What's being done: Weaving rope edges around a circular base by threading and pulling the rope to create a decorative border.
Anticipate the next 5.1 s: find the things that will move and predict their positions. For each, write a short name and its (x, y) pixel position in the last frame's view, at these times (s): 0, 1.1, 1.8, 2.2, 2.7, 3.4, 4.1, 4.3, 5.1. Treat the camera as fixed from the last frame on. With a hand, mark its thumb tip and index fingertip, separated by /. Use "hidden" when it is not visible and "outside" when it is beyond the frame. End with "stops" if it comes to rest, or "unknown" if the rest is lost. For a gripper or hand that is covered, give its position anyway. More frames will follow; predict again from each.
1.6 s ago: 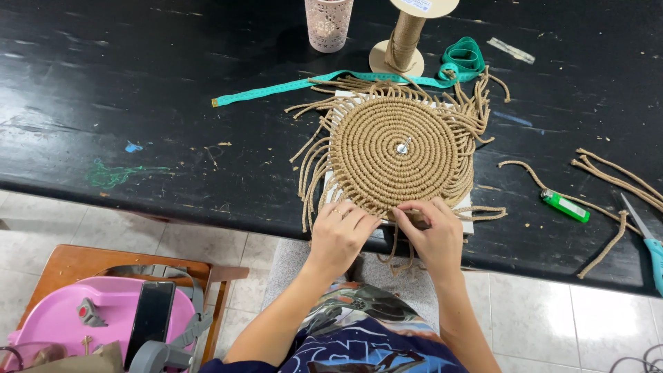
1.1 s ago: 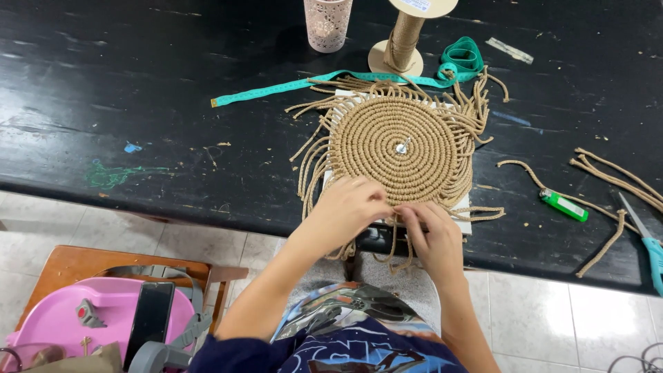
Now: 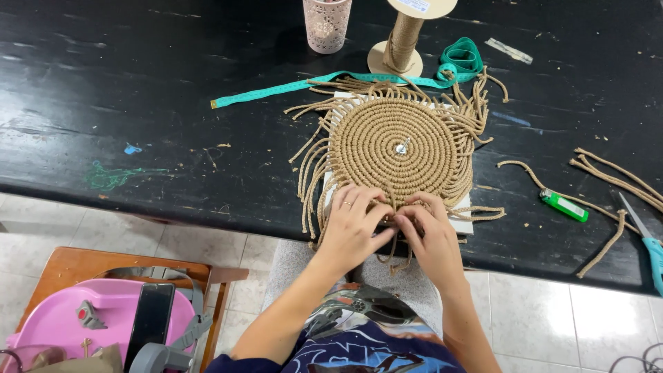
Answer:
left hand: (396, 223)/(388, 212) (388, 212)/(386, 208) (381, 226)/(374, 226) (397, 227)/(378, 218) (404, 252)/(383, 241) (406, 196)/(399, 194) (401, 206)/(398, 198) (399, 209)/(396, 202) (395, 218)/(394, 213)
right hand: (399, 217)/(399, 216) (398, 219)/(402, 208) (397, 211)/(401, 207) (393, 218)/(395, 199) (415, 224)/(419, 219) (402, 225)/(402, 215) (406, 210)/(406, 206) (407, 214)/(410, 210) (403, 222)/(406, 200)

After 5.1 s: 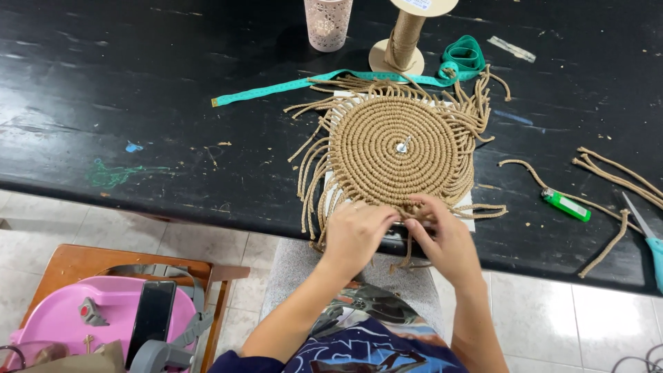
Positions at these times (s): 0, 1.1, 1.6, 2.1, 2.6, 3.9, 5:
left hand: (397, 218)/(395, 213) (388, 228)/(376, 228) (404, 210)/(410, 198) (408, 208)/(405, 205) (398, 220)/(392, 214) (392, 212)/(391, 210) (400, 216)/(391, 209)
right hand: (405, 222)/(408, 199) (398, 211)/(403, 208) (411, 214)/(409, 208) (407, 214)/(409, 205) (409, 214)/(410, 216) (406, 216)/(410, 209) (416, 213)/(416, 198)

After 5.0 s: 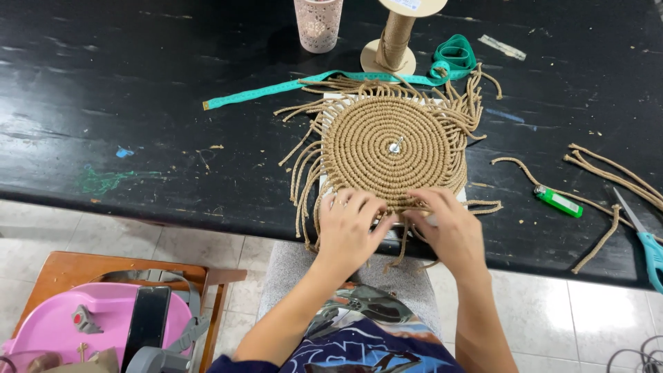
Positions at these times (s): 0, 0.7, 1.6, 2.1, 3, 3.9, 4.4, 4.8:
left hand: (393, 216)/(383, 209) (402, 271)/(395, 267) (414, 203)/(418, 198) (407, 216)/(407, 206) (420, 254)/(397, 262) (394, 213)/(394, 207) (387, 216)/(385, 216) (384, 240)/(379, 241)
right hand: (409, 212)/(408, 197) (405, 237)/(419, 241) (409, 223)/(408, 214) (419, 206)/(420, 203) (412, 215)/(408, 220) (411, 219)/(410, 206) (404, 211)/(406, 204) (397, 209)/(404, 207)

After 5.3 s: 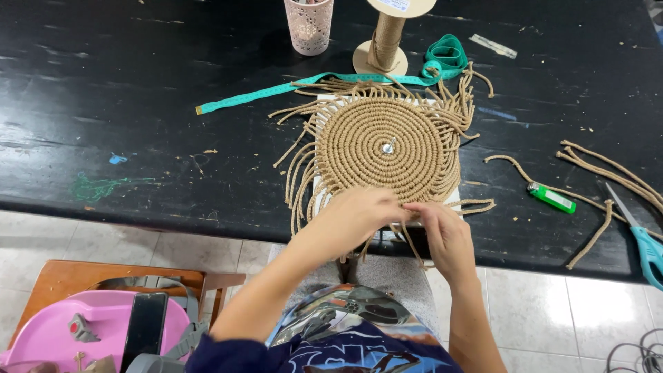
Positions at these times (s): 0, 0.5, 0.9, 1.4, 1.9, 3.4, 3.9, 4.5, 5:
left hand: (394, 224)/(406, 218) (406, 205)/(407, 203) (407, 207)/(405, 202) (403, 215)/(396, 213) (406, 225)/(398, 213) (384, 235)/(376, 235) (388, 220)/(381, 220) (387, 224)/(378, 228) (396, 209)/(393, 202)
right hand: (424, 207)/(407, 205) (414, 211)/(414, 202) (411, 216)/(413, 207) (413, 208)/(409, 215) (410, 207)/(401, 213) (402, 211)/(406, 208) (400, 212)/(403, 209) (400, 211)/(398, 210) (410, 205)/(409, 201)

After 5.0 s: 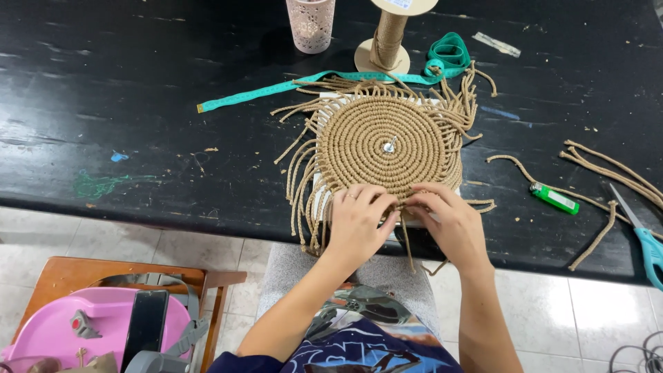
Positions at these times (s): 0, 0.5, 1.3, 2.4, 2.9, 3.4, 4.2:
left hand: (397, 209)/(394, 202) (399, 239)/(386, 222) (396, 229)/(404, 222) (404, 223)/(393, 218) (403, 226)/(397, 215) (394, 215)/(395, 212) (381, 216)/(384, 217)
right hand: (411, 206)/(411, 201) (413, 215)/(424, 208) (412, 222)/(404, 216) (410, 220)/(408, 222) (408, 218)/(405, 219) (415, 218)/(408, 206) (400, 211)/(404, 207)

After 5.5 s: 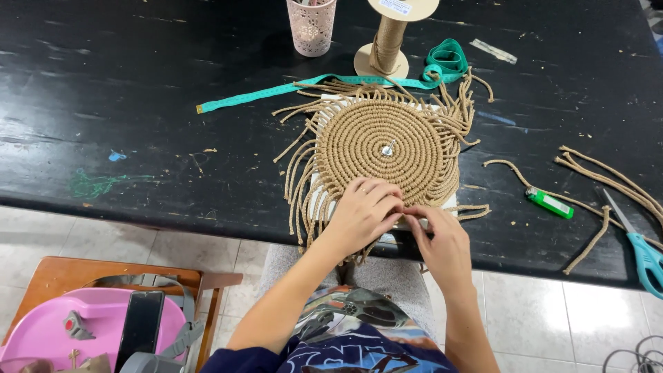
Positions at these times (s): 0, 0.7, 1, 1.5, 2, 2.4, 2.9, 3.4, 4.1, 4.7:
left hand: (402, 214)/(397, 206) (391, 228)/(384, 232) (395, 216)/(389, 216) (390, 215)/(383, 216) (393, 235)/(386, 236) (401, 210)/(387, 205) (400, 218)/(385, 205) (408, 218)/(405, 211) (418, 240)/(396, 224) (416, 237)/(394, 221)
right hand: (407, 218)/(404, 212) (401, 218)/(404, 220) (404, 213)/(401, 217) (401, 215)/(402, 204) (402, 209)/(409, 209) (410, 207)/(406, 202) (417, 215)/(415, 210) (408, 220)/(412, 216) (413, 217)/(417, 210) (416, 202)/(427, 207)

